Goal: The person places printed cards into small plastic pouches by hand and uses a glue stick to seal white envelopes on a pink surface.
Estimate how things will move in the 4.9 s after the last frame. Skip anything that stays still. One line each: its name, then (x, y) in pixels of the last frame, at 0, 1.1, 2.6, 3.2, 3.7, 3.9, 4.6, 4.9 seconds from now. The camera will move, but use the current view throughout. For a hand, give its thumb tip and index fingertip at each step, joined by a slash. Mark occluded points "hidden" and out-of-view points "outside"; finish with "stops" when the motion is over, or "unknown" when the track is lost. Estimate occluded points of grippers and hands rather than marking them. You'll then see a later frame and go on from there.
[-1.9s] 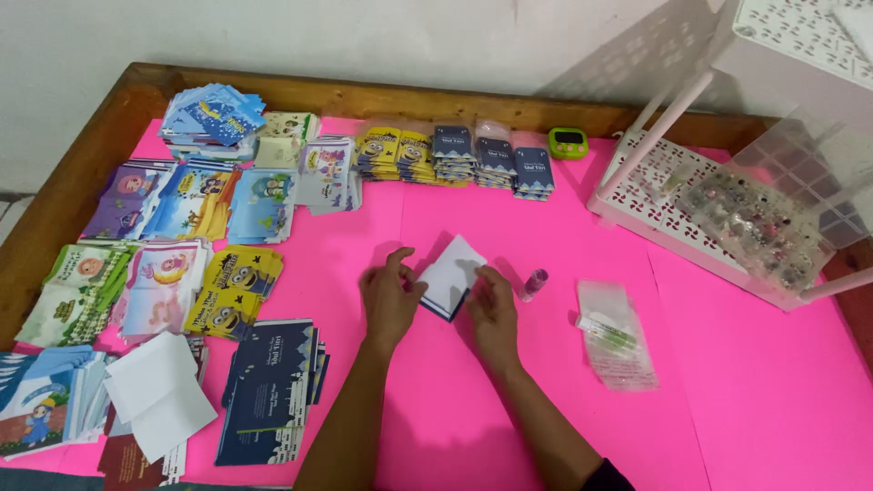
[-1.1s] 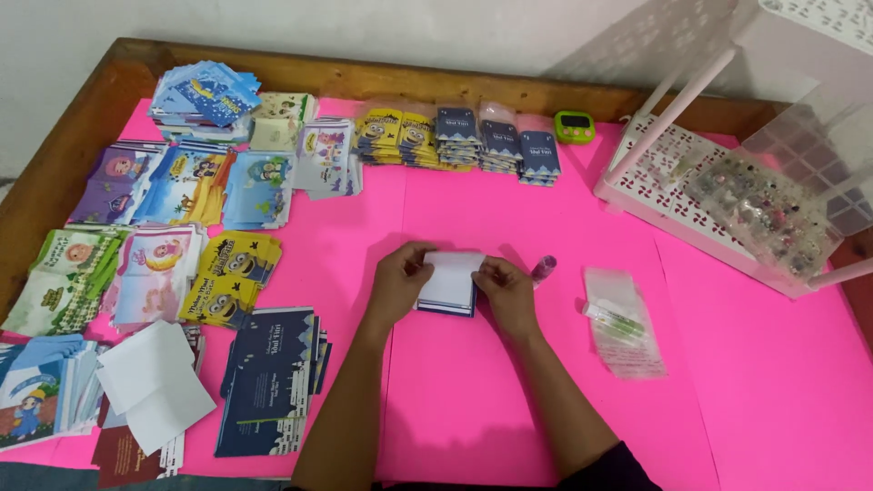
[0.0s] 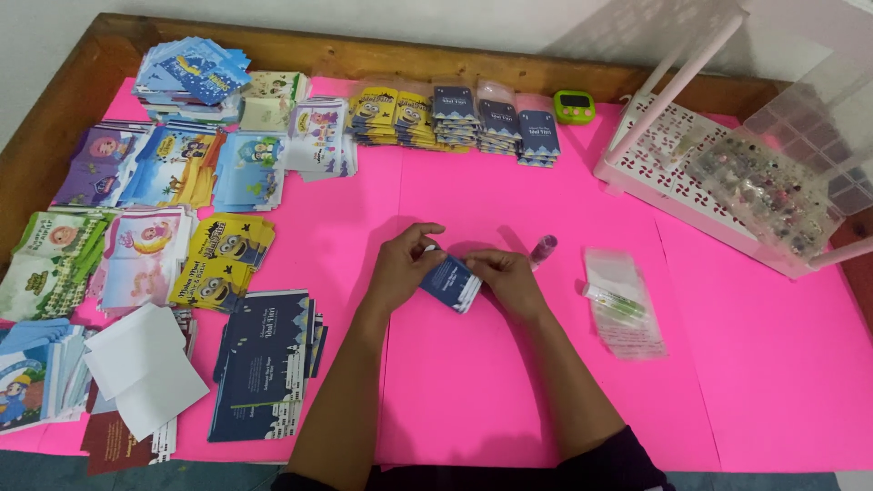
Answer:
navy Idul Fitri envelope: (449, 281) (466, 249) (464, 228) (449, 238) (438, 256) (440, 253) (453, 246) (454, 247)
left hand: (442, 257)/(443, 233) (445, 267)/(438, 219) (455, 269)/(450, 218) (431, 240)/(432, 237) (417, 228)/(425, 244) (424, 231)/(428, 236) (439, 245)/(440, 255) (436, 246)/(437, 259)
right hand: (463, 264)/(459, 255) (484, 246)/(479, 246) (464, 255)/(465, 250) (457, 255)/(454, 250) (453, 270)/(452, 267) (455, 265)/(456, 265) (463, 247)/(458, 252) (463, 251)/(458, 254)

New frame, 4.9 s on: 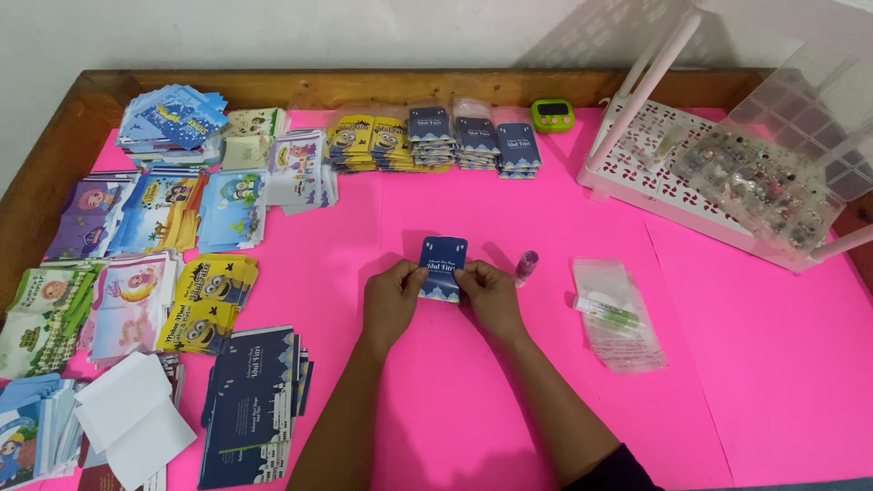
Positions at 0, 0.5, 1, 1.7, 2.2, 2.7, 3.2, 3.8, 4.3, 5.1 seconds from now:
navy Idul Fitri envelope: (441, 269) (440, 265) (440, 267) (440, 269) (440, 268) (440, 269) (438, 268) (432, 272) (436, 299) (436, 295)
clear plastic pouch: hidden hidden (602, 301) (603, 297) (614, 279) (636, 273) (620, 254) (468, 273) (461, 281) (447, 290)
left hand: (422, 270)/(425, 283) (423, 270)/(425, 277) (419, 269)/(424, 279) (420, 269)/(424, 279) (420, 270)/(422, 280) (420, 272)/(423, 281) (419, 271)/(423, 273) (413, 266)/(431, 278) (431, 304)/(431, 300) (426, 303)/(426, 301)
right hand: (450, 272)/(445, 275) (458, 289)/(458, 291) (603, 278)/(630, 274) (625, 286)/(636, 274) (642, 270)/(646, 266) (677, 255)/(684, 251) (639, 252)/(663, 237) (493, 274)/(499, 276) (522, 281)/(494, 253) (485, 284)/(503, 252)

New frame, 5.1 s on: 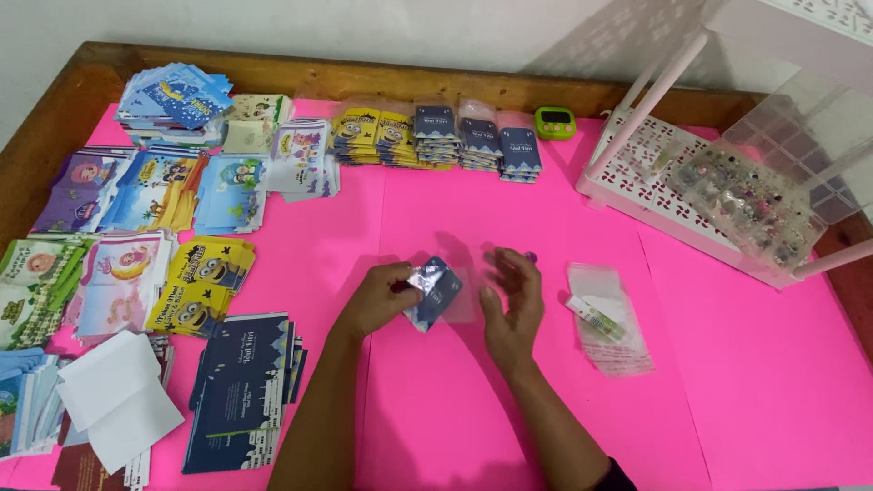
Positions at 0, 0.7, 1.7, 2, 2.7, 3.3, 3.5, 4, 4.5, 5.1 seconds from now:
navy Idul Fitri envelope: (434, 293) (436, 286) (433, 280) (432, 280) (394, 241) (413, 286) (415, 289) (419, 293) (424, 293) (431, 285)
clear plastic pouch: (445, 289) (444, 320) (443, 334) (448, 331) (459, 303) (461, 313) (465, 320) (472, 330) stops
left hand: (423, 301)/(423, 298) (431, 306)/(429, 302) (428, 290)/(427, 291) (429, 295)/(427, 289) (388, 262)/(394, 244) (404, 265)/(412, 263) (416, 273)/(416, 270) (423, 281)/(423, 269) (433, 289)/(426, 263) (402, 269)/(416, 250)
right hand: (486, 283)/(505, 254) (435, 314)/(432, 300) (439, 301)/(450, 274) (434, 302)/(443, 274) (444, 291)/(453, 272) (443, 308)/(445, 284) (443, 316)/(441, 290) (442, 313)/(441, 290) (448, 303)/(448, 289) (452, 294)/(455, 278)

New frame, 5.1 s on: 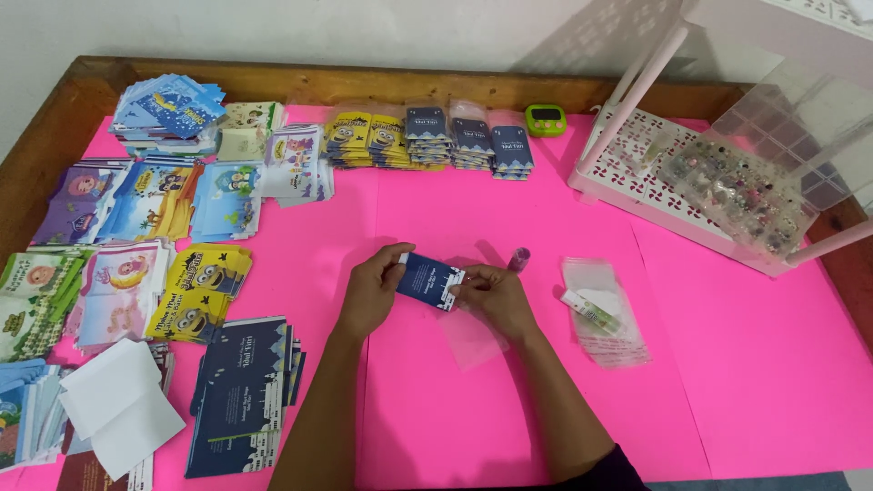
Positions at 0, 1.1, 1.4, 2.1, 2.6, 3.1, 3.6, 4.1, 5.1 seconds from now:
navy Idul Fitri envelope: (430, 281) (439, 296) (441, 296) (452, 313) (434, 316) (448, 315) (460, 327) (436, 291) (435, 263)
clear plastic pouch: (471, 325) (451, 324) (453, 325) (455, 320) (434, 313) (448, 315) (459, 322) (435, 285) (433, 253)
left hand: (401, 267)/(414, 247) (418, 272)/(429, 264) (418, 275)/(431, 266) (438, 294)/(439, 285) (434, 283)/(440, 274) (443, 280)/(450, 272) (453, 296)/(450, 291) (414, 256)/(417, 257) (409, 255)/(388, 226)
right hand: (450, 289)/(453, 273) (438, 298)/(442, 284) (439, 299)/(443, 283) (460, 268)/(451, 268) (432, 295)/(433, 270) (447, 272)/(450, 274) (453, 268)/(455, 273) (446, 279)/(442, 274) (453, 272)/(454, 266)

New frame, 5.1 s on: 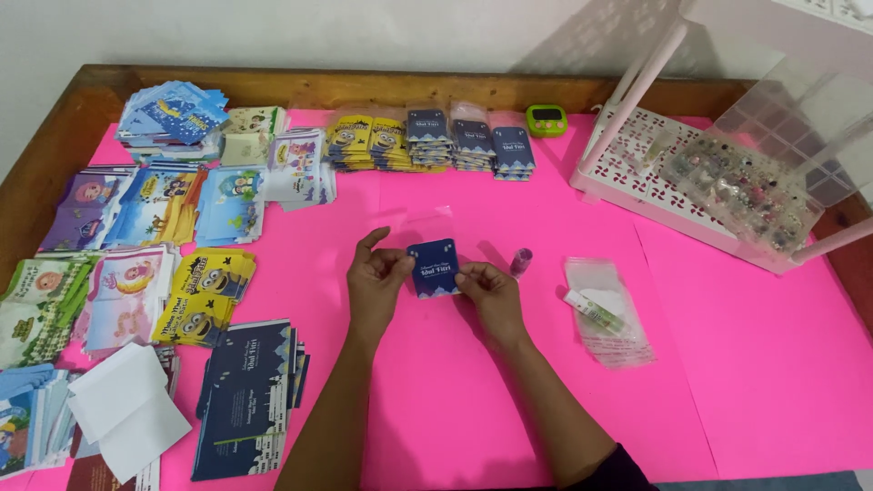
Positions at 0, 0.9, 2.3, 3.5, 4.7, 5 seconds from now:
navy Idul Fitri envelope: (435, 267) (538, 186) (515, 143) stops
clear plastic pouch: (434, 258) (538, 183) (514, 139) stops
left hand: (410, 260)/(388, 231) (415, 258)/(404, 232) (425, 259)/(431, 255) (424, 260)/(430, 257) (430, 268)/(433, 262) (431, 270)/(435, 263)
right hand: (454, 276)/(455, 270) (557, 225)/(555, 225) (542, 163)/(546, 152) (535, 175)/(552, 144) (261, 362)/(273, 311) (285, 345)/(278, 310)

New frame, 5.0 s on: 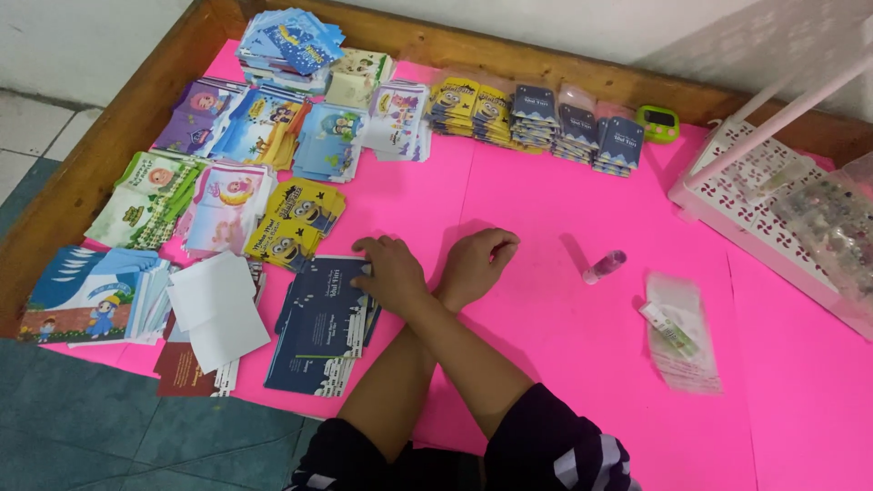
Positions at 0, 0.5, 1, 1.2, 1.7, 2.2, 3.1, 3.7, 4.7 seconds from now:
unfolded navy Idul Fitri envelope: (329, 308) (334, 302) (362, 281) (389, 272) (508, 272) (523, 273) (533, 261) (537, 265) (554, 272)
left hand: (513, 248)/(517, 242) (514, 253)/(518, 249) (512, 261)/(515, 257) (517, 264)/(520, 260) (503, 251)/(508, 232) (502, 247)/(506, 227) (505, 252)/(502, 237) (492, 264)/(504, 267) (523, 303)/(543, 254)
right hand: (357, 285)/(356, 251) (364, 272)/(364, 257) (385, 253)/(397, 219) (415, 249)/(434, 211) (544, 278)/(556, 270) (546, 277)/(552, 263) (557, 276)/(571, 259) (586, 277)/(630, 242) (617, 254)/(644, 246)

